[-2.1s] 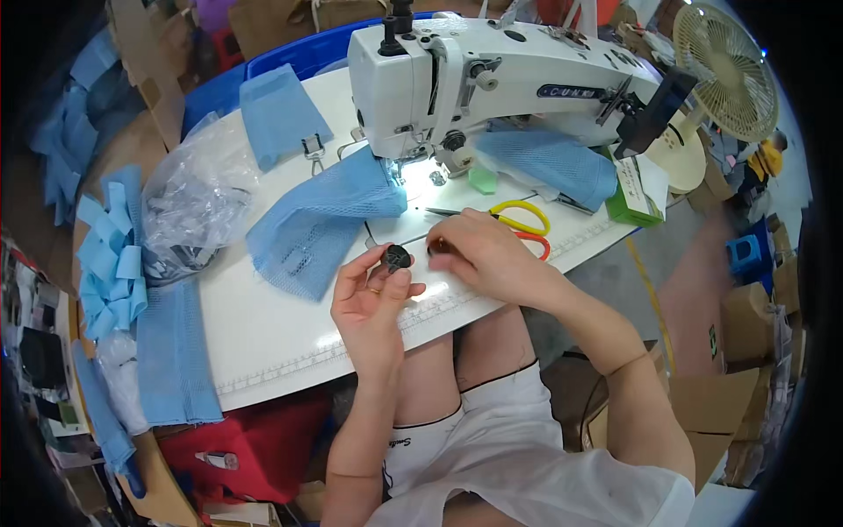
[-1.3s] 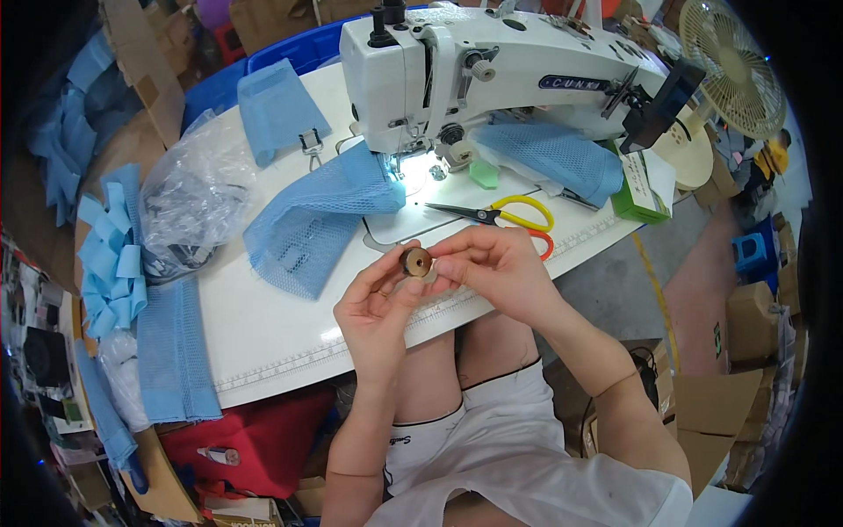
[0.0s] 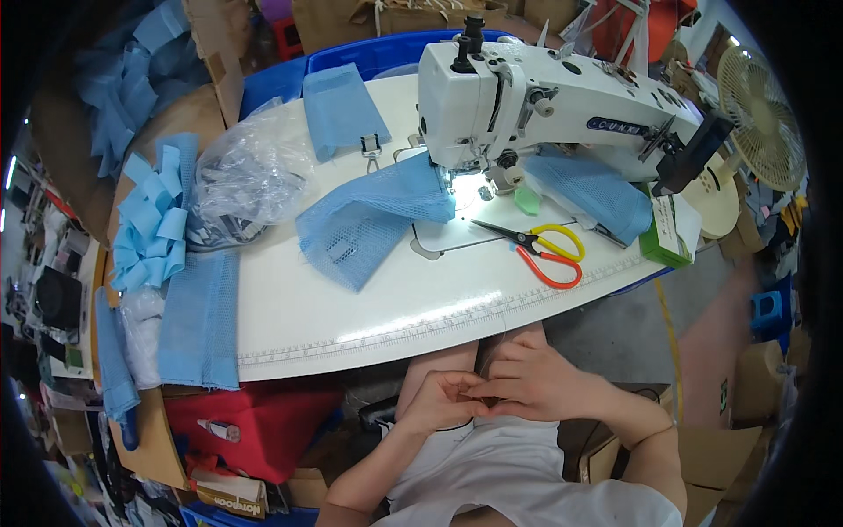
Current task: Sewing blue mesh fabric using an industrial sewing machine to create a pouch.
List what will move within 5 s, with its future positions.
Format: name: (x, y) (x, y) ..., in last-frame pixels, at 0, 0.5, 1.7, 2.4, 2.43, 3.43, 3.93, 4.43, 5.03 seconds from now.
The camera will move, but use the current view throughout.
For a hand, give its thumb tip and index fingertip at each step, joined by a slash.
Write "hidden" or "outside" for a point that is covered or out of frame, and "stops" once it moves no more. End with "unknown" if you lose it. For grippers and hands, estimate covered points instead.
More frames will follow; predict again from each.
blue mesh pouch piece with fabric trim: (369, 216) (369, 216) (369, 216) (369, 216) (369, 216) (361, 232) (405, 255) (377, 271) (401, 260)
left hand: (480, 411)/(489, 387) (419, 376)/(430, 366) (399, 337)/(397, 321) (406, 361)/(404, 340) (407, 361)/(404, 340) (344, 210)/(356, 185) (407, 246)/(425, 216) (413, 279)/(424, 254) (416, 228)/(413, 219)
right hand: (491, 428)/(473, 400) (439, 388)/(436, 366) (530, 266)/(533, 250) (531, 261)/(534, 247) (530, 261)/(533, 248) (518, 273)/(521, 249) (452, 298)/(455, 252) (443, 317)/(425, 292) (451, 263)/(456, 250)

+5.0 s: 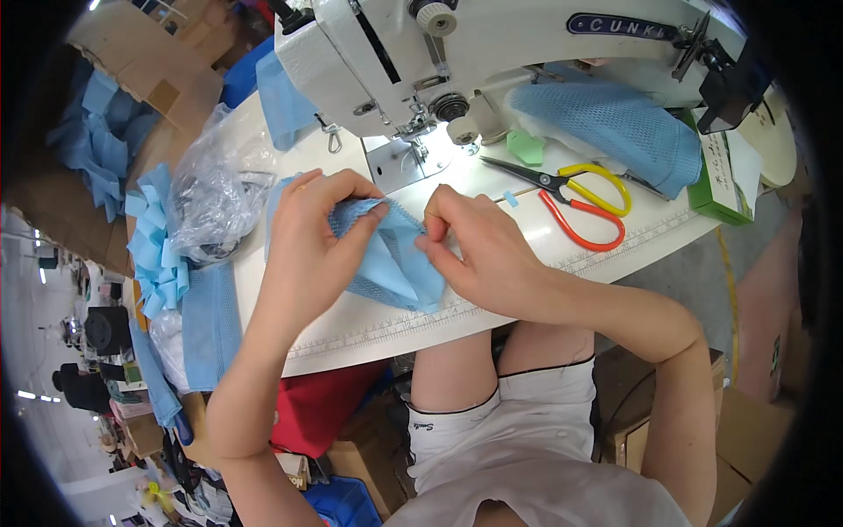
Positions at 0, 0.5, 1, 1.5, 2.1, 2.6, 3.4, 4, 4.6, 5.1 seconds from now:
blue mesh pouch piece with fabric trim: (366, 250) (367, 236) (364, 215) (360, 212) (329, 193) (348, 185) (331, 195) (333, 199) (329, 190) (334, 174)
left hand: (374, 213)/(369, 202) (400, 173)/(393, 160) (389, 151)/(381, 137) (383, 152)/(378, 138) (402, 213)/(422, 193) (409, 204)/(404, 197) (392, 233)/(420, 205) (406, 233)/(432, 208) (402, 223)/(426, 185) (381, 227)/(381, 207)
right hand: (432, 243)/(434, 227) (463, 256)/(439, 235) (471, 231)/(447, 203) (465, 231)/(450, 209) (467, 233)/(444, 202) (461, 228)/(454, 208) (452, 253)/(443, 232) (458, 254)/(454, 241) (451, 248)/(446, 211) (454, 245)/(443, 204)

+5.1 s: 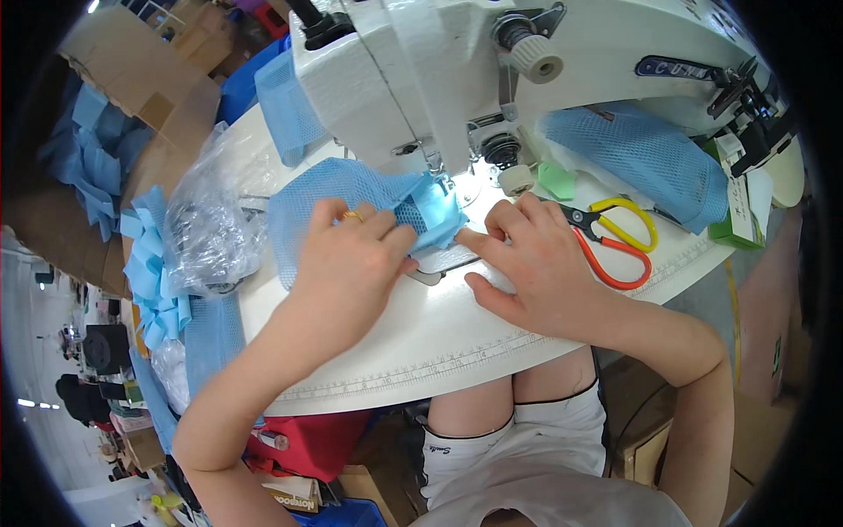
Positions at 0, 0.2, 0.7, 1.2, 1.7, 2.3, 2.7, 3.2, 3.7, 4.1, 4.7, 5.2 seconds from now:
blue mesh pouch piece with fabric trim: (349, 204) (345, 205) (347, 235) (354, 240) (351, 245) (347, 246) (345, 240) (342, 235) stops
left hand: (400, 261)/(400, 240) (403, 271)/(397, 264) (400, 220)/(421, 213) (426, 247)/(442, 234) (436, 250)/(446, 230) (432, 250)/(455, 232) (422, 232)/(439, 215) (440, 225)/(426, 212) (440, 231)/(428, 221) (427, 224)/(433, 209) (442, 230)/(431, 212) (437, 225)/(431, 213)
right hand: (478, 281)/(467, 238) (476, 278)/(466, 236) (447, 254)/(436, 241) (458, 290)/(447, 277) (479, 291)/(461, 263) (483, 288)/(470, 260) (476, 270)/(465, 244) stops

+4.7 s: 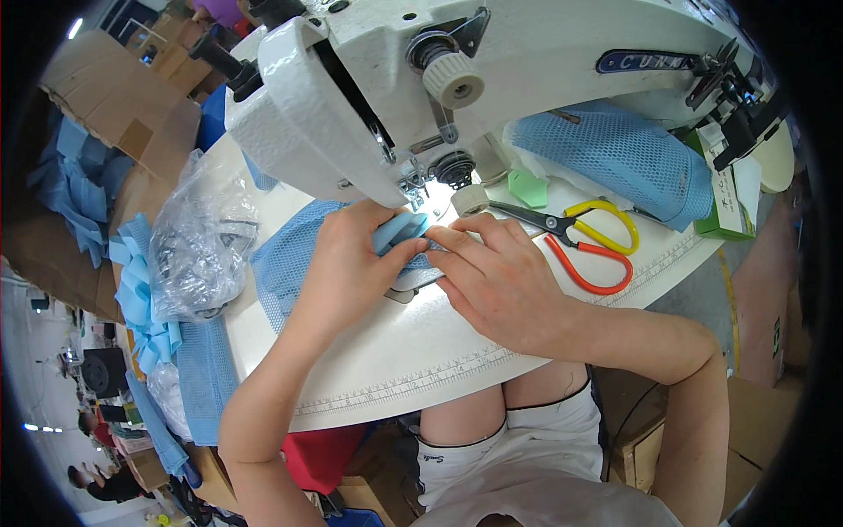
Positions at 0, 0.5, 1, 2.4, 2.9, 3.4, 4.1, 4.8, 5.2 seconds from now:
blue mesh pouch piece with fabric trim: (312, 254) (314, 257) (312, 258) (309, 255) (304, 248) (299, 240) (355, 270) (335, 258) (329, 249)
left hand: (416, 245)/(405, 226) (411, 239)/(405, 228) (396, 259)/(422, 236) (377, 262)/(418, 236) (373, 245)/(408, 218) (368, 233)/(392, 210) (429, 303)/(402, 286) (390, 262)/(387, 259) (395, 256)/(387, 238)
right hand: (451, 281)/(443, 256) (453, 283)/(442, 257) (451, 287)/(442, 266) (453, 275)/(442, 248) (451, 266)/(442, 233) (446, 265)/(429, 225) (444, 277)/(429, 257) (432, 289)/(423, 276) (424, 299)/(416, 256)

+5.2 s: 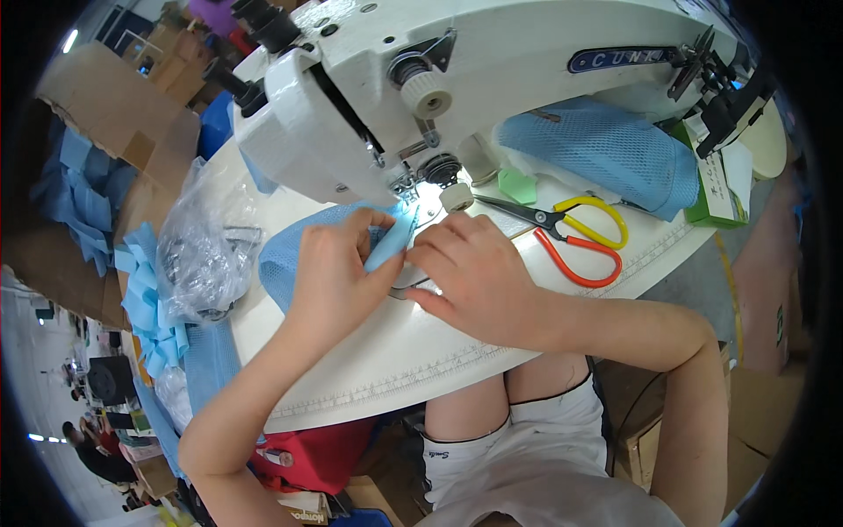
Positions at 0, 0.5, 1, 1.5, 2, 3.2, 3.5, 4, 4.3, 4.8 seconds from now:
blue mesh pouch piece with fabric trim: (329, 250) (330, 277) (363, 305) (351, 297) (355, 306) (325, 277) (324, 275) (324, 270) (345, 281) (358, 291)
left hand: (392, 256)/(384, 238) (391, 217)/(392, 220) (407, 240)/(392, 232) (425, 254)/(407, 250) (414, 247)/(397, 250) (411, 247)/(418, 233) (412, 251)/(420, 235) (410, 238)/(410, 224) (411, 259)/(400, 226) (388, 288)/(391, 257)
right hand: (421, 296)/(412, 255) (407, 279)/(401, 264) (448, 293)/(432, 280) (453, 304)/(440, 289) (451, 307)/(438, 287) (446, 309)/(427, 284) (445, 304)/(425, 278) (440, 302)/(427, 262) stops

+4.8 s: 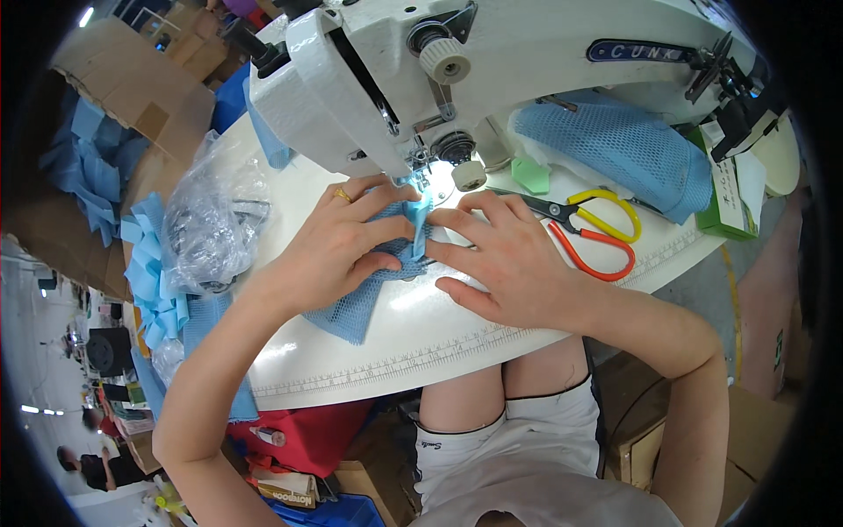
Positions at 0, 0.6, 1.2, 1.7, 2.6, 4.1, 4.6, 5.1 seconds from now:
blue mesh pouch piece with fabric trim: (365, 270) (367, 259) (369, 263) (390, 265) (402, 276) (396, 270) (390, 264) (400, 266)
left hand: (396, 270)/(401, 238) (362, 249)/(352, 208) (386, 280)/(372, 256) (414, 306)/(410, 261) (425, 323)/(423, 271) (431, 307)/(429, 221) (427, 291)/(411, 238) (422, 298)/(415, 232)
right hand: (448, 285)/(433, 247) (428, 259)/(422, 236) (430, 263)/(422, 250) (424, 285)/(416, 236) (454, 310)/(446, 298) (454, 303)/(445, 283) (452, 294)/(442, 269) (462, 295)/(456, 280)

